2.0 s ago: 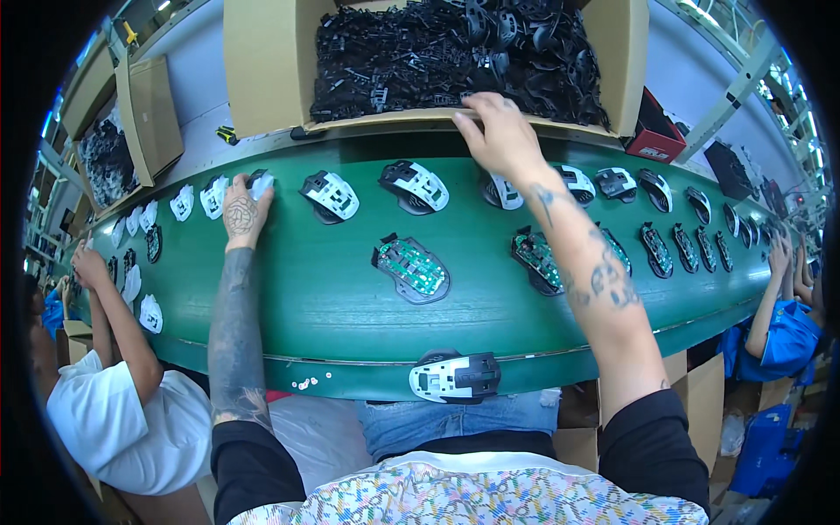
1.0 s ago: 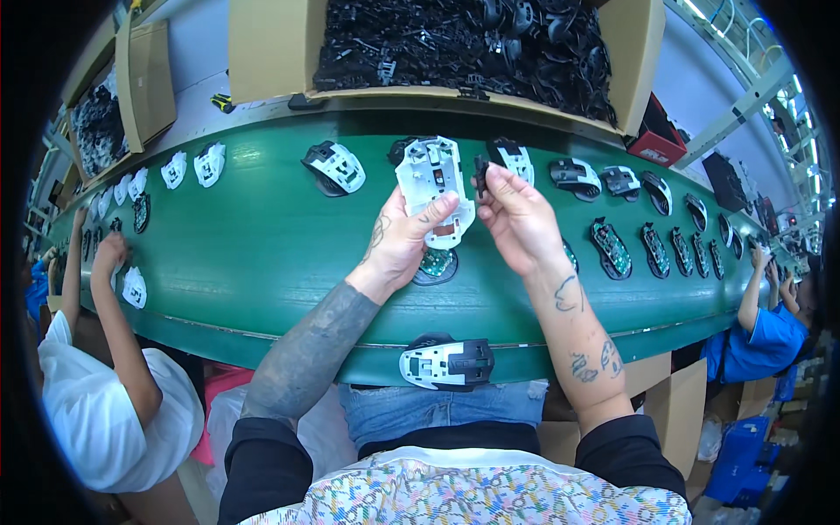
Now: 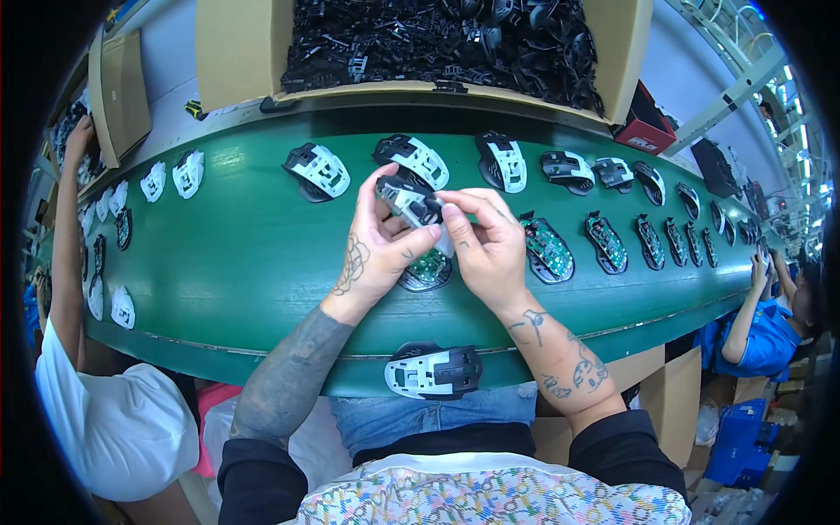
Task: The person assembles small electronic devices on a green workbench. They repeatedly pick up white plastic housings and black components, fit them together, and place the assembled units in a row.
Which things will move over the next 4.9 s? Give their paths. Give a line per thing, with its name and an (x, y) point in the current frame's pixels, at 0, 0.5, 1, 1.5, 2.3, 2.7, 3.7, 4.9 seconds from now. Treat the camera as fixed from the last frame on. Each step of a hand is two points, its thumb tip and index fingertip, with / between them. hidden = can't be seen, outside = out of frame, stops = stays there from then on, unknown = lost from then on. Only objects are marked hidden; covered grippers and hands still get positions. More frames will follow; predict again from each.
white mouse housing: (415, 210) (417, 214) (414, 208) (427, 223) (405, 208) (380, 199) (289, 178) (289, 178)
white mouse housing: (188, 173) (188, 173) (188, 173) (188, 173) (188, 173) (188, 173) (188, 173) (206, 155)
small black button piece: (423, 207) (410, 202) (415, 186) (442, 209) hidden hidden hidden hidden
curved black side panel: hidden hidden (473, 217) (466, 215) (407, 213) (379, 210) hidden hidden
small black button piece: hidden hidden hidden hidden hidden hidden (465, 91) (485, 190)
left hand: (433, 230)/(397, 170) (418, 222)/(409, 181) (415, 201)/(409, 183) (433, 215)/(421, 187) (414, 221)/(396, 181) (335, 170)/(370, 152) (262, 145)/(257, 127) (216, 155)/(187, 155)
right hand: (444, 214)/(443, 198) (521, 74)/(532, 66) (479, 198)/(464, 164) (473, 204)/(467, 180) (429, 234)/(423, 203) (412, 249)/(414, 200) (468, 96)/(465, 82) (487, 189)/(483, 172)

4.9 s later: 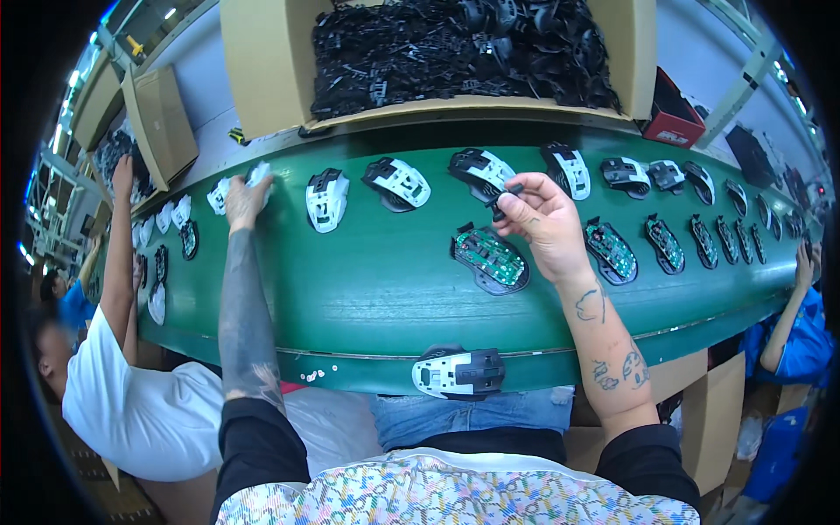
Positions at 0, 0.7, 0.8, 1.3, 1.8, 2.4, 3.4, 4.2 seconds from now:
white mouse housing: (259, 177) (440, 229) (436, 234) (420, 233) (443, 236) (444, 241) (422, 224) (441, 243)
small black button piece: (505, 199) (471, 218) (467, 221) (446, 230) (462, 219) (464, 222) (425, 211) (460, 235)
curved black side panel: hidden hidden hidden hidden hidden (581, 76) (480, 212) (480, 244)
left hand: (269, 176)/(243, 176) (453, 235)/(447, 203) (453, 244)/(446, 208) (455, 252)/(429, 205) (460, 236)/(450, 203) (462, 235)/(458, 209) (416, 215)/(421, 203) (445, 233)/(436, 210)
right hand: (506, 199)/(504, 182) (473, 223)/(473, 201) (473, 234)/(470, 205) (465, 241)/(460, 217) (548, 96)/(565, 85) (592, 80)/(587, 65) (482, 226)/(476, 220) (481, 248)/(476, 210)

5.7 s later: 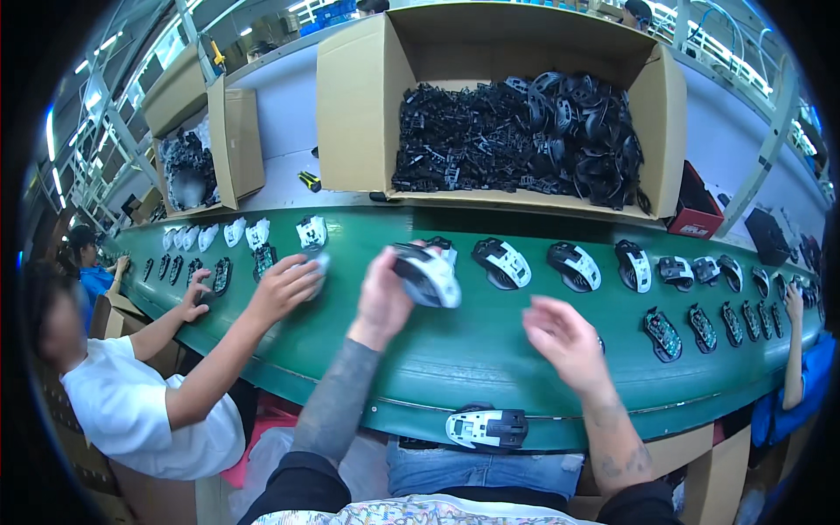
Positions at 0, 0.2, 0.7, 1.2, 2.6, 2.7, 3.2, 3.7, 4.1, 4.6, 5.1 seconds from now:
white mouse housing: (427, 274) (365, 271) (407, 269) stops
white mouse housing: hidden hidden (337, 257) (343, 256) (350, 254) (352, 254) (358, 255) (346, 254) (359, 251) (390, 264) (397, 249)
curved black side panel: (417, 280) (356, 279) hidden hidden hidden hidden hidden hidden hidden hidden hidden
left hand: (390, 247)/(422, 246) (343, 246)/(356, 243) (367, 251)/(360, 245) (378, 252)/(369, 243) (370, 252)/(365, 246) (370, 252)/(366, 247) (351, 246)/(347, 241) (329, 233)/(319, 230) (364, 249)/(341, 230) (398, 290)/(371, 249) (391, 277)/(385, 250)
right hand: (532, 333)/(535, 303) (575, 517)/(561, 510) outside outside (558, 519)/(560, 508) (556, 519)/(560, 507) (552, 518)/(562, 505) (543, 522)/(560, 510) (545, 523)/(564, 511) (562, 524)/(577, 510) (564, 522)/(572, 511)

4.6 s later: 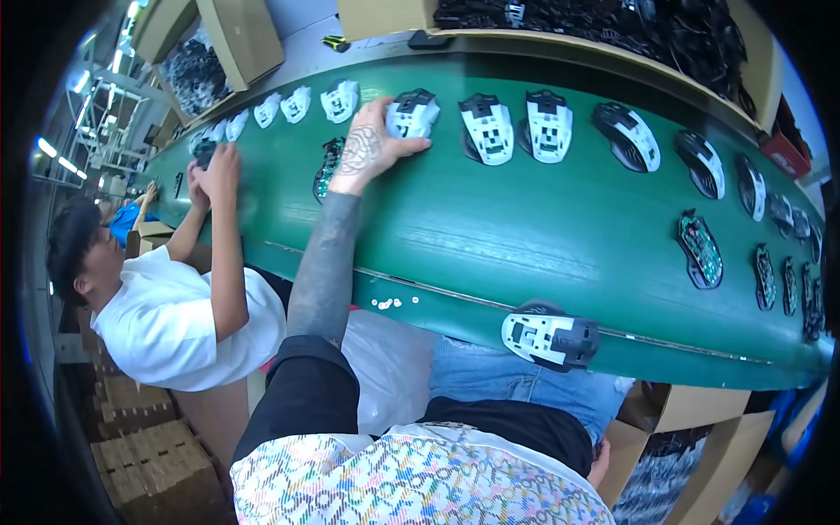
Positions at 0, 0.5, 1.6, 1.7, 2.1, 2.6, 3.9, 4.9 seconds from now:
white mouse housing: (412, 114) (418, 92) (523, 155) (524, 155) (530, 153) (529, 155) (517, 182) (530, 173)
small black button piece: hidden hidden hidden hidden hidden hidden (547, 167) (535, 152)
left hand: (422, 143)/(389, 99) (413, 126)/(403, 90) (524, 150)/(534, 135) (528, 152)/(538, 137) (534, 151)/(540, 132) (541, 159)/(538, 131) (513, 174)/(543, 181) (529, 174)/(526, 158)
right hand: (583, 446)/(599, 433) (585, 445)/(595, 433) (567, 15)/(569, 9) (579, 18)/(586, 17) (608, 17)/(619, 23) (604, 79)/(605, 66) (561, 196)/(564, 174) (543, 207)/(548, 154)

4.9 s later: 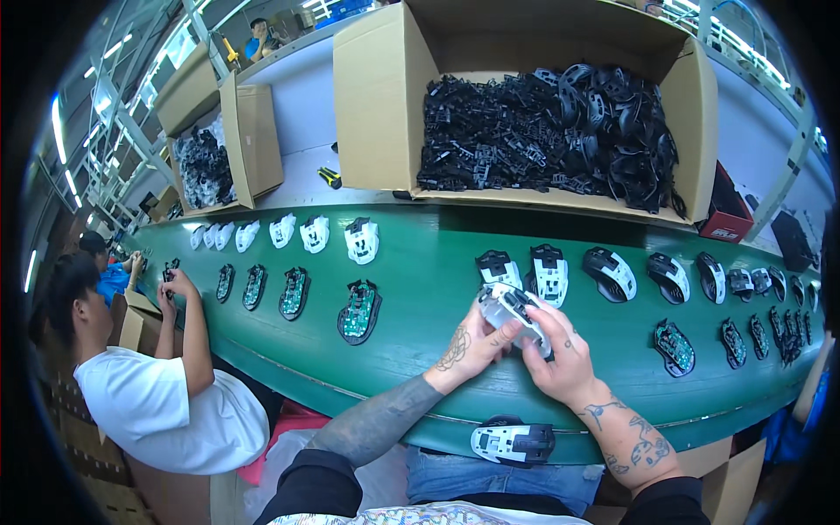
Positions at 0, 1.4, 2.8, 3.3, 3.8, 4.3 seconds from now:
white mouse housing: (514, 319) (507, 322) (505, 321) (498, 325) (501, 333) (483, 296)
small black button piece: (520, 306) (511, 310) (506, 312) (495, 317) (502, 328) (477, 286)
curved black side panel: hidden hidden (630, 200) (613, 211) (508, 298) (522, 301)
left hand: (513, 320)/(508, 304) (512, 323)/(509, 293) (506, 319)/(506, 298) (494, 328)/(504, 294) (481, 343)/(510, 308) (465, 285)/(478, 286)
right hand: (526, 346)/(530, 309) (626, 224)/(626, 202) (638, 218)/(637, 195) (625, 238)/(620, 220) (522, 324)/(520, 318) (534, 317)/(525, 314)

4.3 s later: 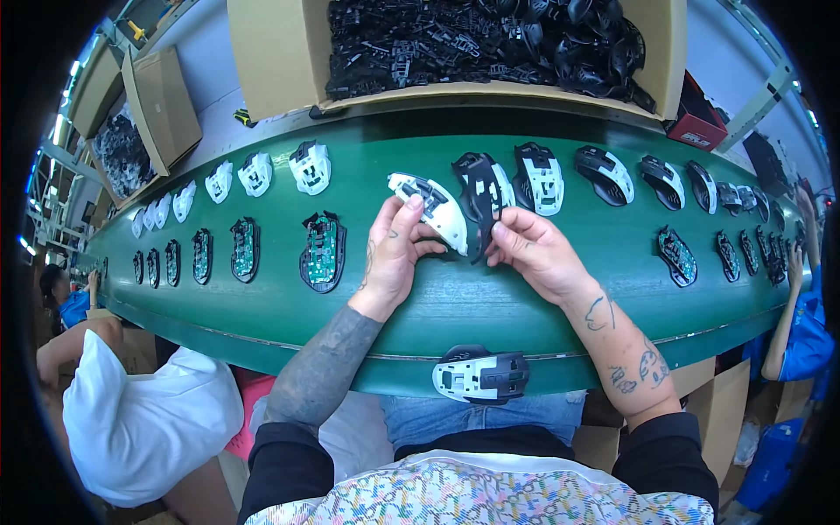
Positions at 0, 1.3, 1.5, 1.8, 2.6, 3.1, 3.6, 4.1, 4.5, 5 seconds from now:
white mouse housing: (430, 211) (443, 223) (440, 224) (433, 224) (440, 192) stops
white mouse housing: (310, 167) (310, 167) (310, 167) (310, 167) (329, 158) (448, 213) (448, 242) (451, 240) (454, 245) (452, 251)
curved black side panel: (480, 210) (444, 230) (445, 230) (430, 232) hidden hidden hidden hidden hidden hidden
small black button piece: hidden hidden hidden hidden (487, 87) (511, 194) (485, 230) (488, 234) (489, 232) (484, 243)
left hand: (409, 199)/(426, 197) (450, 240)/(438, 207) (451, 235)/(438, 206) (402, 202)/(427, 193) (340, 159)/(305, 145) (456, 198)/(469, 187) (456, 227)/(464, 205) (470, 244)/(460, 206) (477, 250)/(464, 207) (489, 280)/(441, 203)
right hand: (497, 227)/(486, 224) (468, 252)/(463, 223) (467, 248)/(463, 223) (454, 267)/(458, 215) (481, 100)/(490, 82) (514, 196)/(509, 176) (490, 237)/(481, 218) (494, 224)/(491, 214) (487, 232)/(492, 215) (488, 248)/(464, 208)

